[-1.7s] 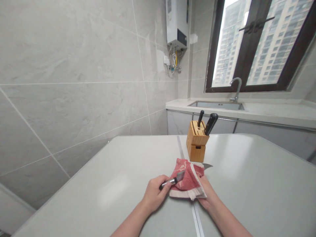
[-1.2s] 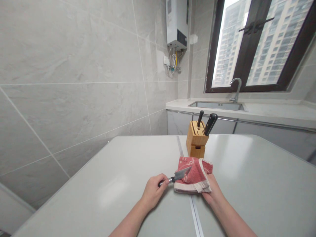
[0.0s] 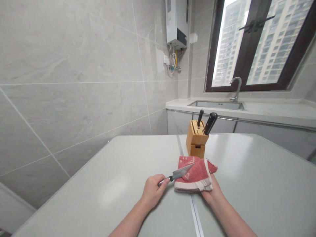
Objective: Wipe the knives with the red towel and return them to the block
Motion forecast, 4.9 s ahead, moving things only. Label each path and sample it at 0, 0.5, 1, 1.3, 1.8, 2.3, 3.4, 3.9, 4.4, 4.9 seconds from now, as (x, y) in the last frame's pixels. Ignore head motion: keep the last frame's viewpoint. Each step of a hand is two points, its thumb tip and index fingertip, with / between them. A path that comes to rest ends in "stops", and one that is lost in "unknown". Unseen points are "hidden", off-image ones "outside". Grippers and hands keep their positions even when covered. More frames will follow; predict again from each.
black-handled kitchen knife: (178, 174) (178, 173) (178, 171) (176, 163) (176, 163) (177, 165) (178, 175) (177, 176) (192, 170) (192, 169)
red towel with white trim: (195, 174) (196, 174) (197, 174) (196, 174) (195, 173) (195, 174) (183, 180) stops
left hand: (168, 179)/(167, 186) (167, 178)/(166, 186) (165, 177)/(165, 185) (162, 173)/(161, 183) (162, 173)/(161, 183) (163, 174)/(161, 185) (169, 179)/(169, 187) (170, 186)/(170, 190) (173, 187)/(176, 186) (173, 186)/(176, 185)
right hand: (200, 166)/(199, 168) (201, 165)/(201, 165) (203, 165)/(203, 165) (203, 167)/(203, 166) (200, 168)/(201, 168) (200, 167)/(200, 168) (184, 172)/(180, 170) (182, 174)/(179, 173) (179, 178)/(177, 176) (179, 178)/(177, 176)

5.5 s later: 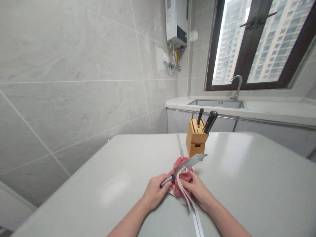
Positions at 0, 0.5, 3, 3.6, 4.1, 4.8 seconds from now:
black-handled kitchen knife: (184, 166) (188, 170) (181, 172) (181, 171) (180, 164) (181, 170)
red towel with white trim: (182, 180) (182, 180) (197, 172) stops
left hand: (171, 182)/(173, 185) (173, 184)/(176, 184) (171, 182)/(170, 187) (170, 181)/(169, 186) (168, 178)/(166, 185) (170, 181)/(169, 186)
right hand: (178, 179)/(175, 173) (178, 181)/(178, 179) (203, 162)/(204, 164) (205, 162)/(205, 162) (207, 161)/(206, 163) (202, 162)/(204, 164)

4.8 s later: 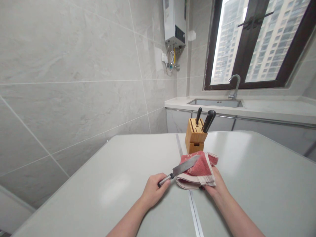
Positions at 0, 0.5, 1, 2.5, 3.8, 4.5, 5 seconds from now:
red towel with white trim: (197, 170) (197, 171) (194, 171) (190, 172) stops
right hand: (201, 161)/(203, 163) (202, 161)/(203, 162) (197, 161)/(194, 159) (192, 163)/(188, 160) stops

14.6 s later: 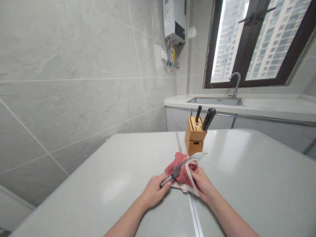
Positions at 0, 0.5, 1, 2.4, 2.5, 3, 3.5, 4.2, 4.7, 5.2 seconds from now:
left hand: (172, 182)/(174, 184) (171, 181)/(174, 185) (172, 182)/(175, 183) (171, 181)/(172, 187) (170, 181)/(172, 187) (171, 181)/(171, 188) (171, 181)/(172, 187) (170, 181)/(170, 189) stops

